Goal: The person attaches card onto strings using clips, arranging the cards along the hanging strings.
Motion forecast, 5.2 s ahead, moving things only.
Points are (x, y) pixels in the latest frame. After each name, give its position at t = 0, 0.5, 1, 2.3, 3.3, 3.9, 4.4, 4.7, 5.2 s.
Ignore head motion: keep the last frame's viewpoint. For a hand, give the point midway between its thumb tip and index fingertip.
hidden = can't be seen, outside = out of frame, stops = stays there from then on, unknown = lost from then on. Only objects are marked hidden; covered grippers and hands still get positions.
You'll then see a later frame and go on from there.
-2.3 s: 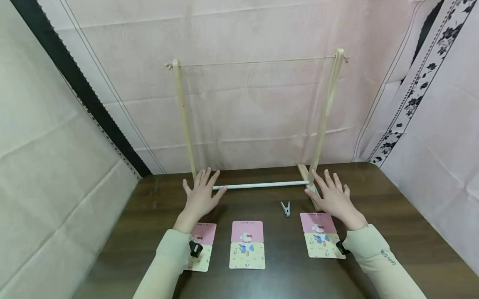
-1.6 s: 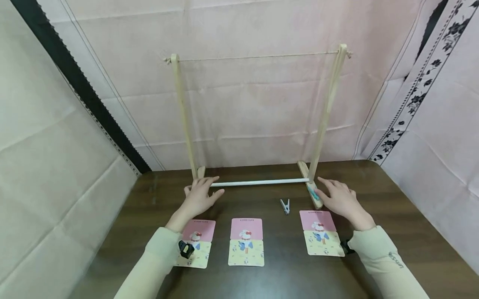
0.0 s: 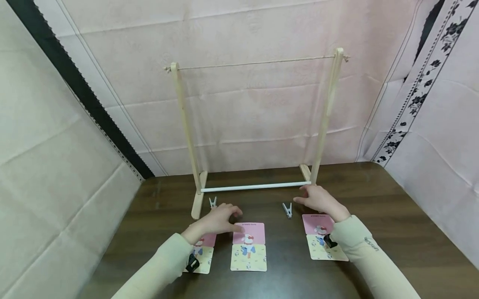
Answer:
pink and yellow Hello Kitty card: (249, 246) (249, 246) (249, 246) (247, 238) (247, 222) (244, 212) (244, 196) (245, 185) (245, 164)
gray-blue clothespin clip: (288, 211) (288, 211) (288, 212) (290, 205) (293, 202) (295, 200) (297, 197) (300, 196) (304, 193)
left hand: (241, 224) (242, 231) (241, 232) (240, 220) (241, 203) (238, 194) (237, 179) (237, 168) (236, 147)
right hand: (296, 196) (288, 199) (284, 203) (284, 202) (286, 199) (289, 197) (291, 195) (294, 193) (298, 191)

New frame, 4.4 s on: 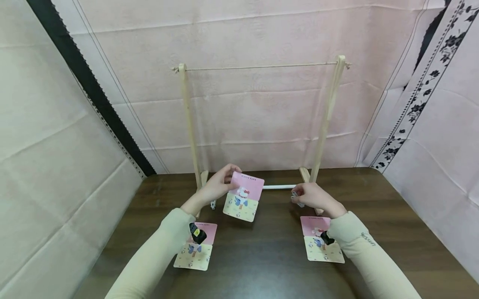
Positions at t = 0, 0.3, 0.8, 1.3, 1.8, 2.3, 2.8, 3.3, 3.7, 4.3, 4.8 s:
pink and yellow Hello Kitty card: (244, 196) (245, 185) (247, 164) (248, 149) (249, 131) (253, 119) (258, 111) (261, 103) stops
gray-blue clothespin clip: (296, 199) (299, 197) (303, 195) (305, 192) (305, 191) (306, 190) (307, 190) (309, 189) (312, 181) (315, 158) (319, 133)
left hand: (238, 179) (238, 168) (238, 148) (238, 132) (239, 115) (242, 103) (247, 95) (250, 87) stops
right hand: (290, 197) (293, 195) (297, 193) (299, 191) (299, 190) (301, 190) (302, 190) (304, 189) (307, 180) (310, 158) (314, 133)

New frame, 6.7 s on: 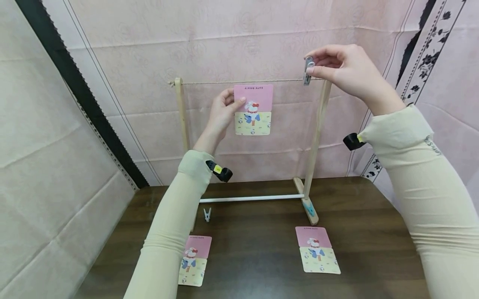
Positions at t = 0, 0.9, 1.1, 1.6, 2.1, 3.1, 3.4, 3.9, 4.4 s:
gray-blue clothespin clip: (308, 71) (286, 60) (281, 60) (268, 64) (258, 72) (256, 80) stops
right hand: (305, 65) (285, 53) (280, 52) (265, 56) (255, 64) (254, 72) stops

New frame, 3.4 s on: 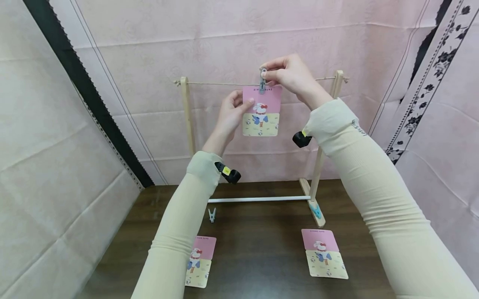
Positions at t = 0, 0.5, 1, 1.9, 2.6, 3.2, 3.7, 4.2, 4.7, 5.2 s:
left hand: (251, 95) (253, 95) (254, 96) (254, 98) (249, 109) (234, 127) (217, 144) (197, 164) (184, 179) (180, 198)
right hand: (260, 72) (261, 73) (260, 74) (262, 70) (276, 65) (279, 91) (273, 114) (272, 139) (269, 153) (256, 168)

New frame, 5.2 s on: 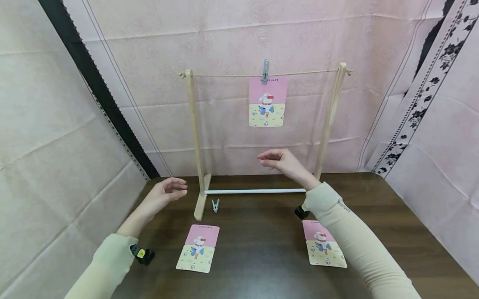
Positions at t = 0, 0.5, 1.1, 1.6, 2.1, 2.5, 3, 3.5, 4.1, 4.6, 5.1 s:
left hand: (185, 188) (182, 198) (183, 211) (187, 217) (188, 222) (189, 225) (191, 226) (194, 229) (197, 231) (198, 234) (198, 236)
right hand: (258, 160) (246, 170) (237, 180) (231, 190) (227, 196) (223, 200) (220, 203) (217, 203) (212, 205) stops

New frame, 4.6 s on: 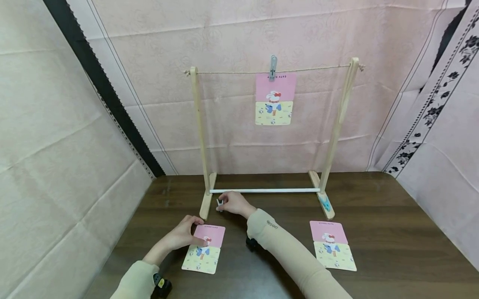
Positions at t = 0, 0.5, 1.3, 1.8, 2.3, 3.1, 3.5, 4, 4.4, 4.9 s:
pink and yellow Hello Kitty card: (204, 248) (203, 250) (203, 250) (203, 251) (201, 249) (197, 245) (197, 241) (197, 236) (197, 222) (189, 200)
pale blue clothespin clip: (220, 203) (220, 203) (220, 203) (220, 204) (223, 202) (228, 199) (234, 198) (245, 195) (255, 193) (263, 188)
left hand: (203, 234) (203, 236) (202, 236) (203, 237) (200, 234) (194, 228) (192, 224) (193, 217) (192, 204) (185, 186)
right hand: (216, 204) (215, 204) (217, 204) (219, 204) (221, 202) (225, 200) (231, 199) (242, 196) (251, 194) (259, 188)

